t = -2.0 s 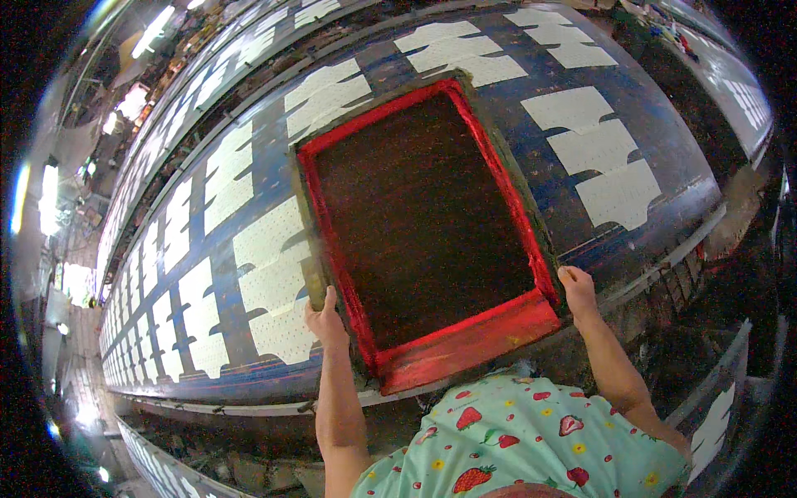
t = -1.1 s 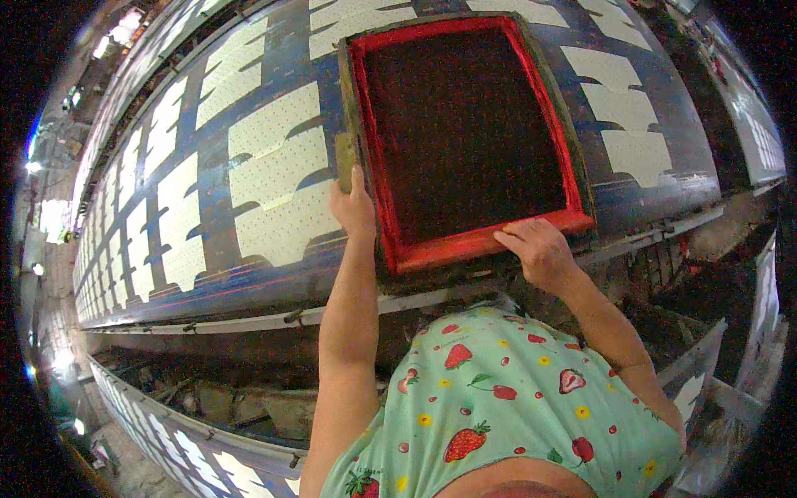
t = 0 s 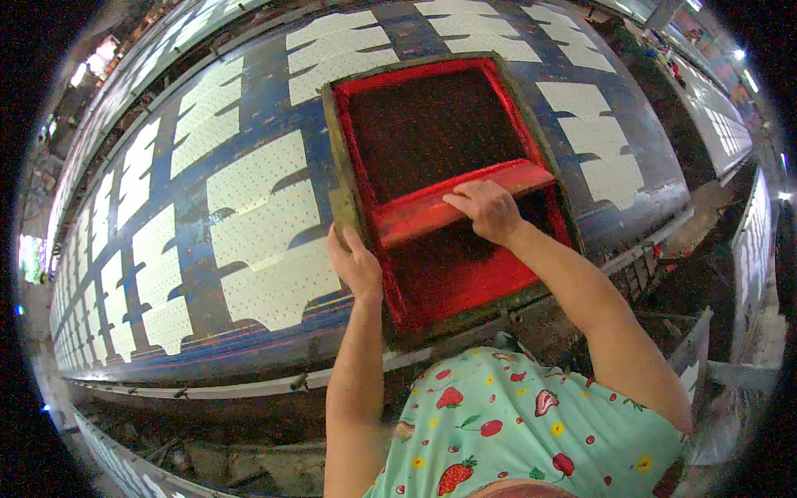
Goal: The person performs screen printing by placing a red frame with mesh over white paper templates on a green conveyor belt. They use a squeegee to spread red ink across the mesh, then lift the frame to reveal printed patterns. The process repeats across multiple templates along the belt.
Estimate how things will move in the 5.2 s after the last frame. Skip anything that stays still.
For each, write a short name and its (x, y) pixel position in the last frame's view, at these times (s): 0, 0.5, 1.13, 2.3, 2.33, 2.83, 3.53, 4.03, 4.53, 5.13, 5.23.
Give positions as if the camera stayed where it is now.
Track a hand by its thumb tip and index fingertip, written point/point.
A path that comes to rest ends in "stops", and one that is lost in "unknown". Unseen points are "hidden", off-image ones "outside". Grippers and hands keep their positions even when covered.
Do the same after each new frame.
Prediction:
red-edged mesh printing frame: (446, 184) (444, 180) (442, 182) (459, 185) (460, 186) (455, 176) (464, 176) (530, 149) (587, 146) (589, 151) (591, 151)
red ink-covered squeegee: (464, 203) (422, 92) (418, 82) (499, 296) (501, 296) (484, 289) (494, 295) (561, 261) (616, 243) (635, 230) (633, 229)
left hand: (347, 228)/(336, 222) (338, 244)/(333, 242) (339, 245)/(331, 246) (361, 224)/(335, 222) (360, 224)/(336, 223) (339, 224)/(317, 239) (337, 233)/(328, 238) (417, 189)/(397, 192) (534, 173)/(521, 175) (548, 170)/(532, 177) (547, 171)/(529, 178)
right hand: (465, 206)/(450, 198) (415, 91)/(409, 90) (421, 81)/(410, 78) (490, 318)/(486, 293) (489, 323)/(486, 296) (568, 237)/(566, 226) (569, 235)/(563, 245) (612, 206)/(607, 218) (638, 202)/(634, 205) (652, 229)/(651, 209) (648, 247)/(643, 230)

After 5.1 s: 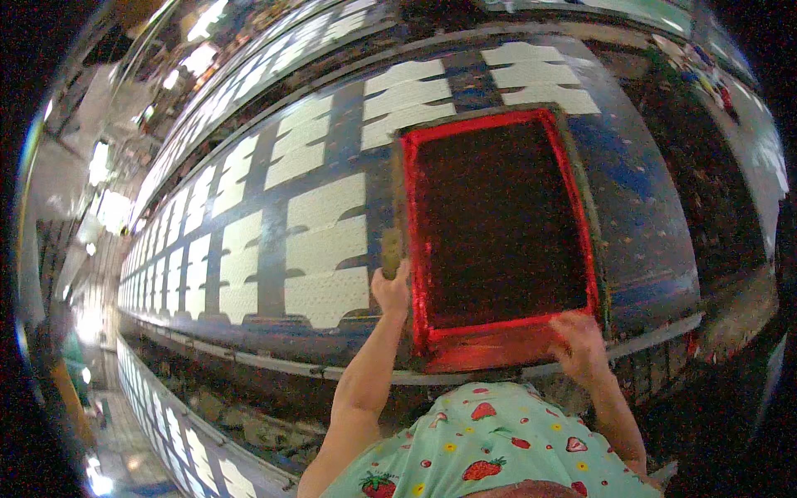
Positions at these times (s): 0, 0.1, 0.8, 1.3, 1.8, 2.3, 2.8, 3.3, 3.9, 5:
red-edged mesh printing frame: (498, 233) (500, 233) (483, 229) (491, 232) (490, 227) (490, 228) (492, 238) (495, 242) (493, 236) (536, 225)
red ink-covered squeegee: (511, 345) (512, 342) (518, 336) (505, 263) (488, 148) (483, 132) (498, 196) (516, 326) (510, 349) (544, 324)
left hand: (404, 259)/(398, 263) (407, 260)/(397, 264) (406, 258)/(400, 250) (396, 264)/(394, 256) (385, 271)/(386, 265) (384, 274)/(384, 269) (385, 268)/(385, 265) (397, 258)/(385, 254) (400, 256)/(376, 256) (485, 194)/(468, 193)
right hand: (555, 349)/(555, 321) (539, 370)/(526, 348) (530, 347)/(515, 333) (512, 270)/(498, 256) (484, 149)/(479, 145) (487, 133)/(474, 127) (501, 193)/(490, 192) (516, 324)/(506, 316) (546, 349)/(551, 329) (618, 275)/(609, 302)

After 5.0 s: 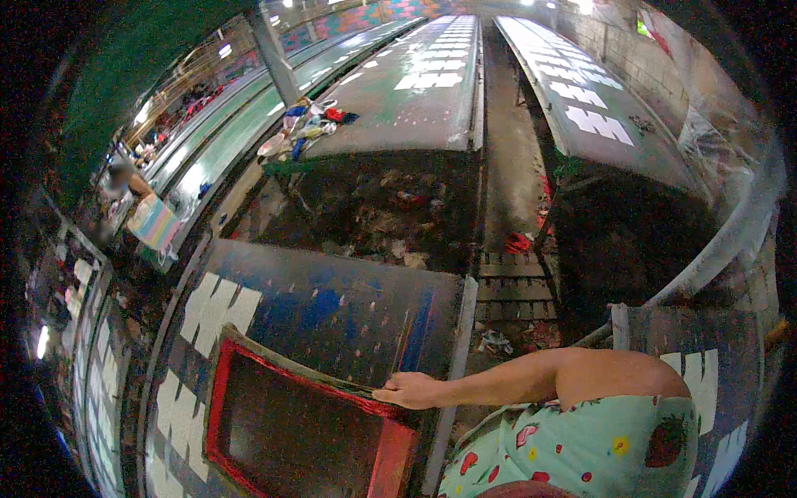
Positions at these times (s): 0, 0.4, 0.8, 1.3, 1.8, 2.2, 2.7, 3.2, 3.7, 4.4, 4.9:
red-edged mesh printing frame: (305, 436) (330, 354) (394, 234) (415, 159) (409, 122) (411, 106) (415, 91) (423, 90) (431, 87) (434, 96) (438, 91)
red ink-covered squeegee: (394, 463) (416, 404) (454, 319) (469, 226) (462, 167) (468, 146) (464, 126) (467, 106) (474, 101) (470, 87) (472, 83)
left hand: (269, 450)/(268, 454) (277, 387)/(272, 394) (315, 299)/(304, 310) (346, 202)/(337, 213) (365, 150)/(353, 158) (405, 129)/(393, 137) (407, 103)/(397, 111) (417, 93)/(409, 98) (430, 89)/(425, 92) stops
right hand: (372, 396)/(400, 402) (422, 298)/(437, 323) (506, 190)/(507, 214) (506, 134)/(505, 148) (478, 99)/(478, 109) (463, 87)/(463, 95) (456, 75)/(456, 83) (454, 70)/(460, 81) (461, 71)/(466, 79) (474, 74)/(468, 76) (474, 76)/(468, 78)

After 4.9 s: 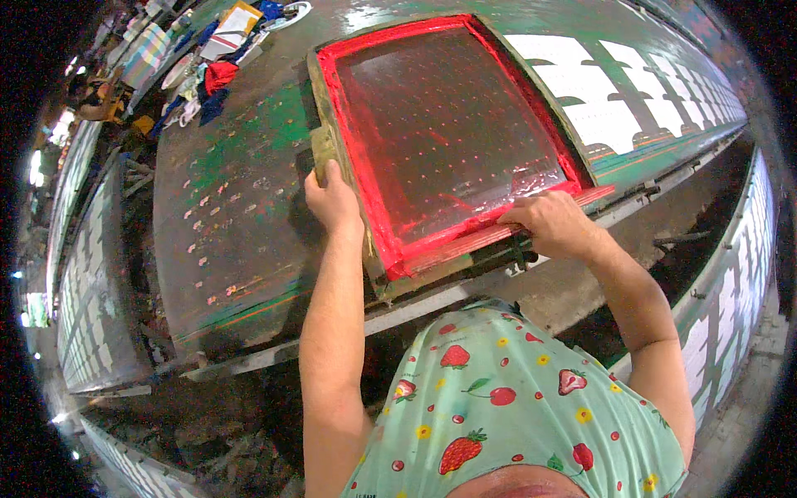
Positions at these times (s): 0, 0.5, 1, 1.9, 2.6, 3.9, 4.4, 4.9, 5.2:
red-edged mesh printing frame: (448, 147) (446, 136) (441, 100) (450, 103) (459, 140) (496, 109) stops
red ink-covered squeegee: (511, 232) (477, 165) (412, 48) (426, 68) (511, 218) stops
left hand: (331, 160)/(325, 161) (320, 172)/(321, 169) (312, 186)/(316, 179) (311, 183)/(314, 179) (331, 161)/(309, 164) unknown
right hand: (532, 232)/(509, 219) (487, 168)/(469, 156) (412, 50)/(404, 48) (436, 68)/(428, 67) (509, 229)/(501, 212) unknown

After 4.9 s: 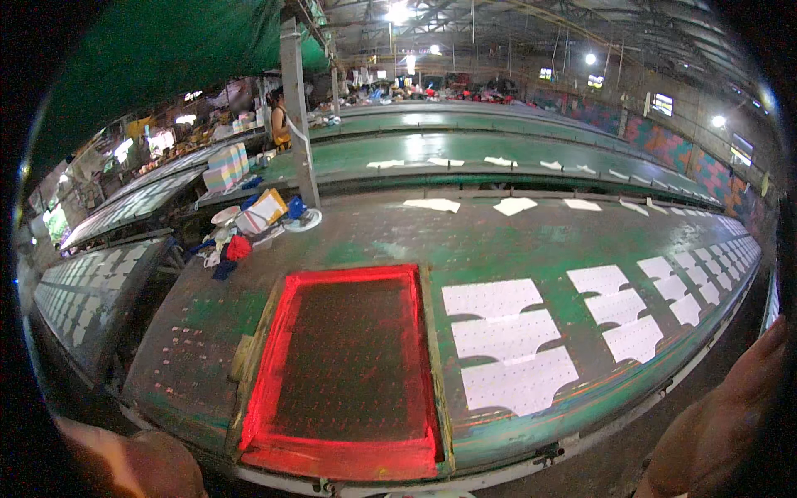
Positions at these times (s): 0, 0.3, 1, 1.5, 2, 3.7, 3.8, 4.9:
red-edged mesh printing frame: (346, 364) (346, 364) (346, 364) (344, 369) (369, 357) (510, 353) (512, 353) (502, 345)
red ink-covered squeegee: (340, 457) (340, 457) (340, 457) (340, 457) (352, 451) (543, 424) (541, 420) (502, 310)
left hand: outside/(212, 455) outside/(223, 478) (242, 347)/(224, 327) (255, 369)/(249, 366) (248, 357)/(249, 352) (427, 369)/(411, 366) (428, 367)/(412, 363) (413, 365)/(402, 361)
right hand: (661, 460)/(693, 428) (669, 481)/(705, 435) (438, 425)/(445, 395) (456, 403)/(460, 387) (467, 377)/(463, 360) (550, 429)/(535, 418) (548, 428)/(534, 417) (506, 314)/(495, 309)

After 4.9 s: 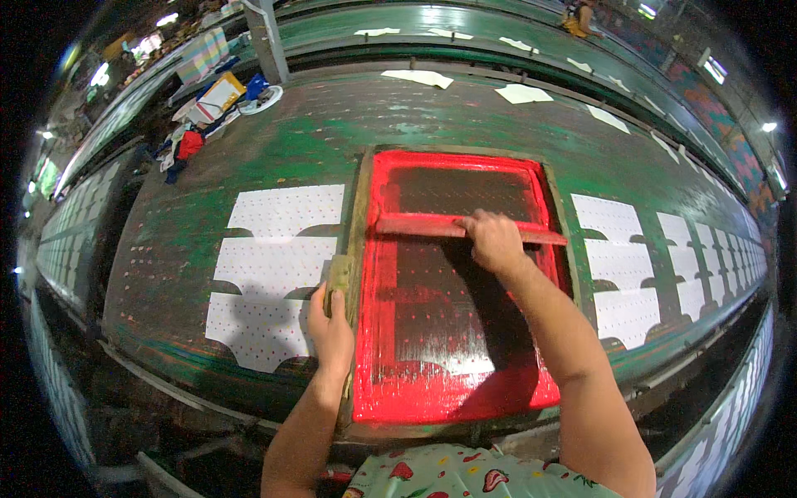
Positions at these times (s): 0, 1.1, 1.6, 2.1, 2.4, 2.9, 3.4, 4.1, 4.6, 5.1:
red-edged mesh printing frame: (458, 280) (458, 283) (471, 297) (468, 285) (483, 292) (468, 286) (501, 283) (605, 277) (622, 277) (607, 278)
red ink-covered squeegee: (471, 229) (471, 224) (484, 383) (483, 411) (487, 410) (476, 410) (511, 406) (623, 373) (637, 368) (639, 366)
left hand: (336, 292)/(329, 282) (331, 287)/(330, 291) (352, 287)/(332, 278) (345, 286)/(329, 286) (334, 285)/(320, 286) (335, 292)/(327, 290) (346, 290)/(340, 281) (531, 293)/(520, 285) (547, 292)/(537, 286) (556, 289)/(543, 289)
right hand: (477, 235)/(463, 224) (478, 233)/(477, 226) (488, 396)/(475, 379) (491, 445)/(496, 417) (582, 380)/(589, 362) (567, 379)/(561, 368) (596, 367)/(593, 356) (653, 341)/(652, 332) (664, 345)/(664, 334) (650, 377)/(647, 363)

